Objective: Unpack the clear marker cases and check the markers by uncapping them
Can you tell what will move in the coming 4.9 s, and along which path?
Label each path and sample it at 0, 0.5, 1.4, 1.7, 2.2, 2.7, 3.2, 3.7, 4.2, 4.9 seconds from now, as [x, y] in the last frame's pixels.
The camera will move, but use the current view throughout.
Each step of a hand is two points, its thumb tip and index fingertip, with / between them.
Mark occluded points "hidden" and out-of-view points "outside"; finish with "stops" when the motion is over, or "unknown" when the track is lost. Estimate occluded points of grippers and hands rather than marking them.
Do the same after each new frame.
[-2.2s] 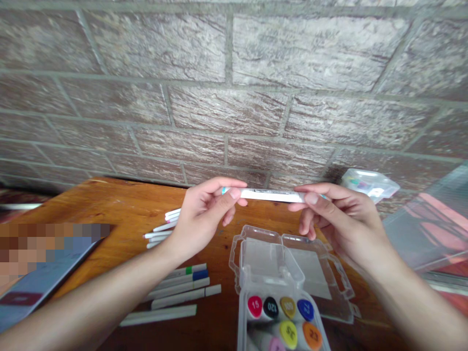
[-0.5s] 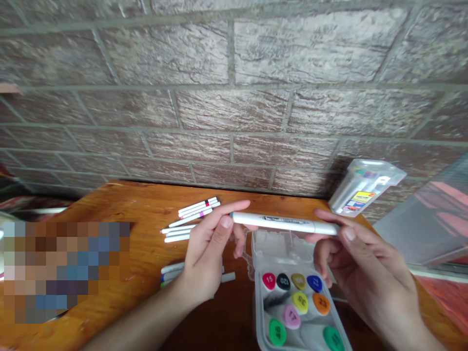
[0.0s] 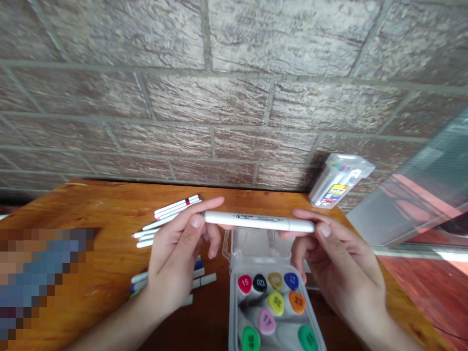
white marker with turquoise ends: [259, 221] [261, 222] [263, 233] [264, 233] [263, 225] stops
left hand: [203, 214]/[221, 198] [203, 213]/[222, 196] [237, 231]/[230, 227] [237, 232]/[231, 229] [218, 220]/[228, 210] [210, 216]/[228, 209] [209, 216]/[229, 210] [208, 216]/[229, 212] [214, 220]/[230, 212] [220, 221]/[226, 212]
right hand: [317, 223]/[296, 210] [321, 221]/[298, 209] [289, 235]/[295, 230] [289, 235]/[295, 232] [311, 225]/[298, 217] [318, 220]/[298, 213] [319, 219]/[298, 215] [318, 217]/[298, 214] [319, 218]/[297, 215] [301, 228]/[295, 215]

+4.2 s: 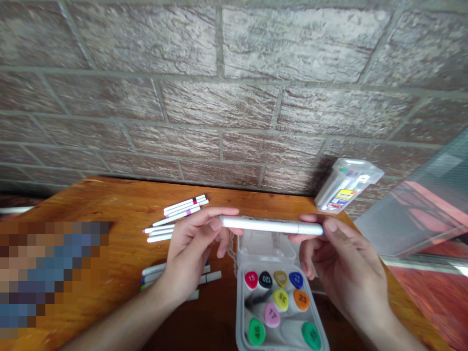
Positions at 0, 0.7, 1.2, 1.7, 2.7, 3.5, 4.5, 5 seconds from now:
white marker with turquoise ends: [271, 225] [269, 225] [272, 233] [270, 231] [272, 233] stops
left hand: [223, 218]/[238, 211] [229, 220]/[234, 212] [244, 230]/[239, 224] [236, 226]/[238, 223] [243, 236]/[244, 225] [240, 231]/[240, 228] stops
right hand: [325, 220]/[303, 217] [307, 230]/[301, 217] [294, 236]/[301, 230] [308, 235]/[299, 222] [297, 238]/[299, 229] [296, 238]/[298, 233] [299, 236]/[298, 232] [296, 239]/[298, 234]

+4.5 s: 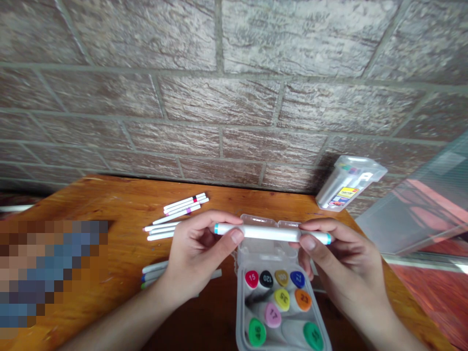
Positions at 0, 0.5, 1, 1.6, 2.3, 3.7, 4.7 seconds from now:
left hand: [241, 230]/[241, 226] [243, 232]/[243, 226] [242, 231]/[242, 226] [232, 225]/[240, 217] [226, 217]/[240, 210] [222, 213]/[239, 205] [227, 216]/[238, 209]
right hand: [301, 234]/[300, 231] [297, 237]/[300, 232] [301, 235]/[300, 230] [310, 230]/[302, 222] [316, 225]/[299, 218] [321, 219]/[299, 211] [316, 224]/[301, 214]

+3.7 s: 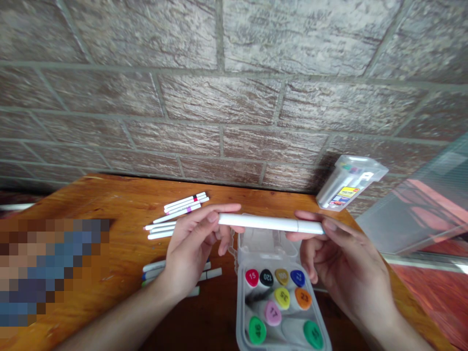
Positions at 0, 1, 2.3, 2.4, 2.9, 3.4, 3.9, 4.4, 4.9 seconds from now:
left hand: [222, 212]/[239, 204] [227, 216]/[239, 208] [245, 230]/[243, 223] [245, 231]/[243, 223] [244, 229]/[244, 221] [246, 232]/[244, 223] [244, 231]/[244, 224] [246, 230]/[244, 224] [243, 228]/[244, 222]
right hand: [321, 219]/[299, 211] [316, 224]/[301, 213] [298, 236]/[301, 230] [298, 234]/[302, 230] [299, 232]/[298, 227] [295, 235]/[299, 228] [297, 234]/[299, 228] [294, 236]/[298, 230] [299, 232]/[299, 227]

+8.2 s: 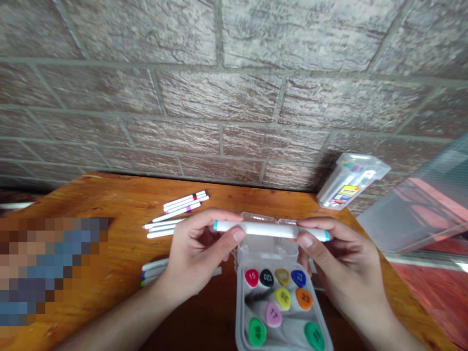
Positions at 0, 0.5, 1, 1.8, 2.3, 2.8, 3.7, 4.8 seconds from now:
left hand: [243, 230]/[242, 223] [237, 224]/[242, 219] [228, 216]/[241, 211] [220, 212]/[238, 210] [226, 216]/[239, 210] [237, 220]/[240, 211] [244, 227]/[243, 222] [241, 226]/[242, 222]
right hand: [297, 234]/[296, 229] [304, 229]/[299, 224] [317, 223]/[303, 216] [322, 219]/[304, 215] [317, 223]/[301, 214] [301, 230]/[299, 221] [298, 230]/[300, 226] [299, 231]/[298, 226]

